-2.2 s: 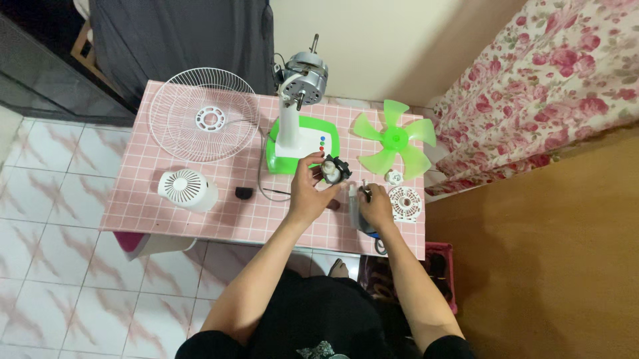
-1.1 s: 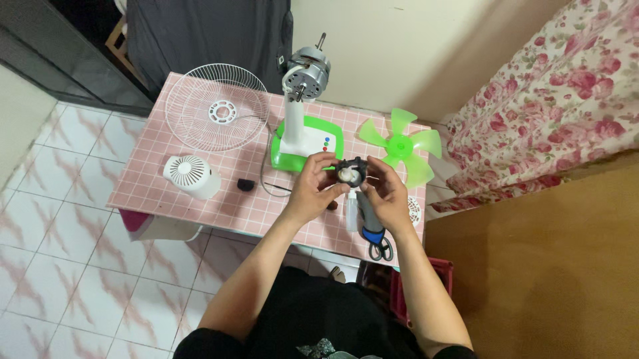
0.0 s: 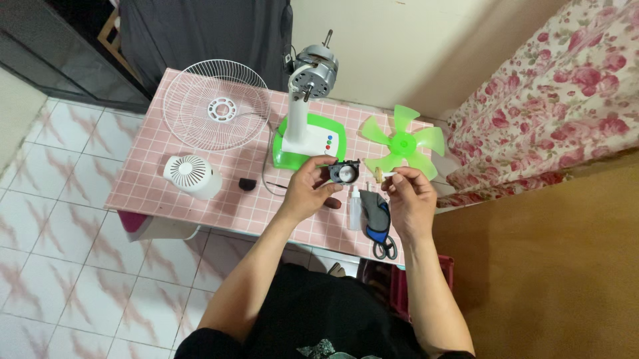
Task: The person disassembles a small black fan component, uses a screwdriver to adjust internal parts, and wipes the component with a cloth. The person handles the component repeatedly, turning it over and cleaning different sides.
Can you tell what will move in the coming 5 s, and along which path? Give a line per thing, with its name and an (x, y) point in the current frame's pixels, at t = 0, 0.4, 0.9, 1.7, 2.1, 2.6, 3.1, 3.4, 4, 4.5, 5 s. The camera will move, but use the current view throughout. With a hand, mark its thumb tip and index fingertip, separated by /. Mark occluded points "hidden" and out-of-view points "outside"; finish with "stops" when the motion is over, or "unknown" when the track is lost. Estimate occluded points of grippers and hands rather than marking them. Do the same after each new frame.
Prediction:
black plastic gearbox housing: (344, 173) (339, 173) (329, 172) (321, 164) (329, 164) (329, 160) (319, 158) (299, 144) (276, 127) (275, 123) (288, 134)
long red-handled screwdriver: (327, 201) (327, 201) (327, 201) (327, 201) (327, 201) (327, 201) (316, 196) (319, 198) (345, 190) (340, 186) (364, 178)
small cream gear with shaft: (380, 175) (370, 175) (362, 175) (353, 171) stops
small round white gear: (346, 174) (341, 174) (330, 173) hidden hidden hidden hidden hidden hidden hidden (288, 135)
left hand: (340, 185)/(336, 160) (335, 186)/(331, 162) (326, 186)/(320, 162) (317, 174)/(313, 160) (323, 170)/(322, 161) (324, 162)/(322, 156) (309, 154)/(317, 155) (283, 141)/(297, 142) (260, 123)/(279, 123) (259, 121)/(274, 118) (291, 151)/(281, 126)
right hand: (398, 177)/(397, 172) (388, 180)/(389, 175) (378, 175)/(378, 176) (356, 173)/(355, 174) (357, 174)/(358, 174) (363, 173)/(364, 171) (319, 206)/(319, 197) (331, 213)/(330, 200) (372, 219)/(370, 201) (366, 212)/(364, 193) (395, 201)/(402, 191)

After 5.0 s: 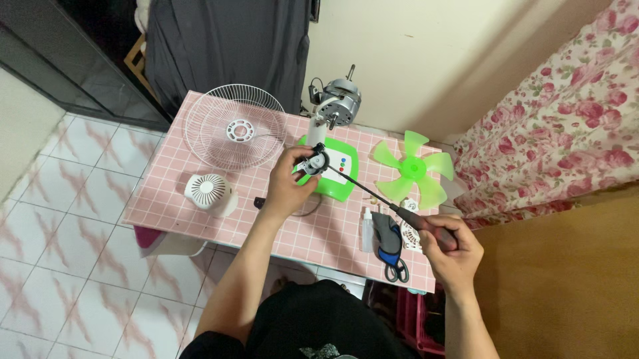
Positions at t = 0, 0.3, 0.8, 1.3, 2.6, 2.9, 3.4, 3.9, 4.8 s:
black plastic gearbox housing: (316, 162) (318, 167) (318, 170) (321, 177) (306, 169) (303, 180) (304, 185) (304, 187) (307, 198)
long red-handled screwdriver: (396, 208) (390, 210) (386, 208) (391, 194) (380, 180) (377, 185) (372, 191) (370, 190) (364, 186)
left hand: (319, 178)/(311, 154) (320, 182)/(317, 159) (321, 185)/(320, 163) (325, 193)/(326, 167) (300, 175)/(302, 156) (289, 176)/(304, 165) (293, 179)/(305, 171) (294, 180)/(304, 174) (299, 189)/(307, 185)
right hand: (422, 231)/(429, 221) (415, 229)/(422, 220) (413, 228)/(419, 218) (427, 206)/(454, 197) (429, 186)/(445, 171) (424, 193)/(440, 176) (411, 196)/(422, 183) (405, 203)/(417, 189) (401, 188)/(416, 170)

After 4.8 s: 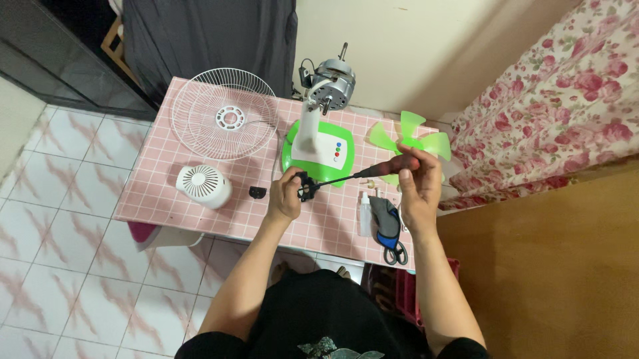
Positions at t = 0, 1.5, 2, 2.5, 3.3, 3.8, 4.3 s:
black plastic gearbox housing: (306, 186) (316, 192) (318, 190) (312, 185) (303, 170) (321, 180) (327, 185)
long red-handled screwdriver: (364, 174) (378, 189) (380, 192) (374, 186) (329, 209) stops
left hand: (296, 177)/(304, 173) (309, 182)/(315, 181) (310, 181)/(318, 179) (303, 177)/(312, 170) (301, 178)/(296, 164) (321, 193)/(318, 173) (326, 193)/(323, 172)
right hand: (403, 173)/(418, 153) (420, 187)/(430, 172) (418, 183)/(426, 167) (409, 184)/(424, 170) (349, 206)/(353, 205) (336, 202)/(336, 199) (339, 188)/(326, 185)

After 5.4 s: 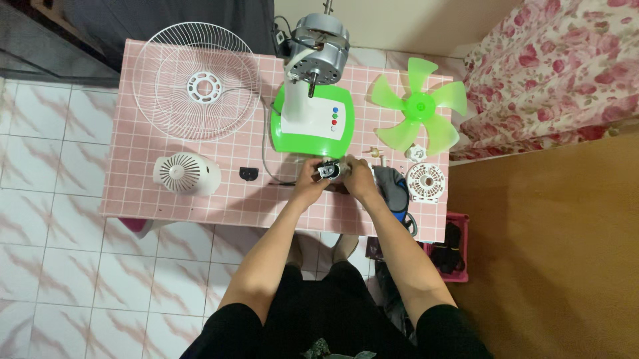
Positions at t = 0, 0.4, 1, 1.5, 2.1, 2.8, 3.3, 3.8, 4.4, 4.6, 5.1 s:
black plastic gearbox housing: (327, 171) (330, 167) (335, 167) (333, 164) (357, 173) (385, 179) (385, 176) (385, 174) (373, 170) (371, 171) (367, 172)
small cream gear with shaft: (373, 152) (373, 152) (377, 151) (395, 133) (425, 169) (429, 167) (423, 156) (413, 154) (397, 155) (391, 158) (393, 158)
small round white gear: (334, 172) (349, 166) (349, 166) (349, 166) (349, 166) (349, 166) (349, 166) (349, 166) hidden hidden hidden
left hand: (330, 180)/(322, 159) (332, 177)/(325, 158) (337, 177)/(329, 159) (336, 173)/(326, 155) (356, 183)/(350, 166) (386, 190)/(377, 172) (389, 184)/(379, 167) (387, 184)/(378, 167) (376, 180)/(366, 163) (375, 179)/(364, 164) (371, 180)/(361, 164)
right hand: (344, 169)/(345, 158) (389, 154)/(388, 148) (385, 151)/(384, 150) (403, 134)/(405, 129) (433, 163)/(433, 160) (438, 162)/(439, 163) (428, 156)/(428, 153) (415, 152)/(418, 147) (403, 154)/(404, 152) stops

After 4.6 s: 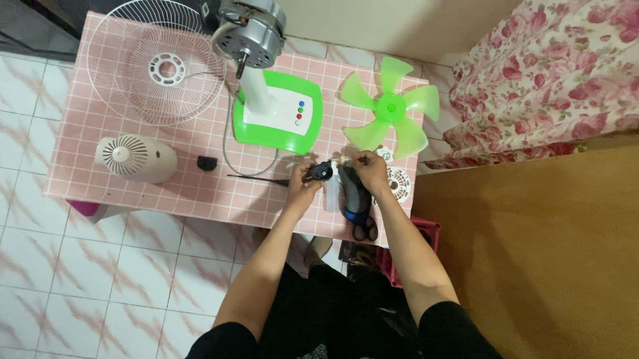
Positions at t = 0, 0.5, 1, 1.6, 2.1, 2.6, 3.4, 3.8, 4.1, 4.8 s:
right hand: (350, 160)/(354, 157) (352, 158)/(355, 156) (348, 159)/(353, 156) (358, 160)/(361, 151) (358, 161)/(361, 155) (357, 164)/(362, 155) (356, 165)/(358, 155) (357, 161)/(360, 155) (355, 163)/(360, 156) (342, 172)/(344, 166)

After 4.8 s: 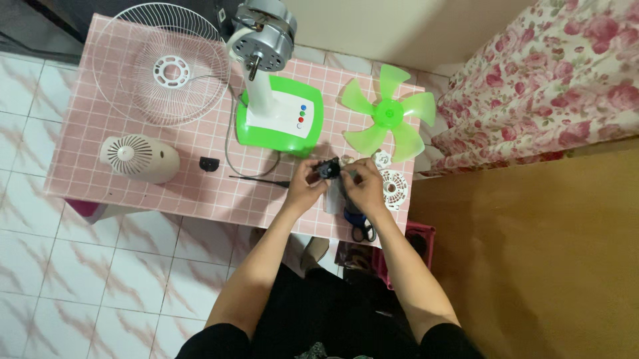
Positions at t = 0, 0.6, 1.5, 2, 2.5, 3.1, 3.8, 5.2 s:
black plastic gearbox housing: (327, 170) (317, 166) (282, 157) (282, 170) (294, 161) (292, 142) (292, 163) (271, 171)
gray cloth with blue edge: (353, 210) (353, 210) (353, 210) (353, 210) (353, 210) (353, 210) (346, 193) (362, 231)
left hand: (329, 181)/(319, 163) (316, 183)/(308, 160) (279, 176)/(274, 148) (274, 192)/(272, 160) (285, 180)/(286, 142) (277, 154)/(286, 126) (270, 170)/(291, 149) (237, 174)/(285, 158)
right hand: (344, 173)/(346, 167) (339, 179)/(342, 166) (327, 187)/(327, 182) (330, 182)/(330, 177) (333, 162)/(334, 158) (318, 157)/(320, 155) (344, 195)/(356, 185) (377, 219)/(381, 201)

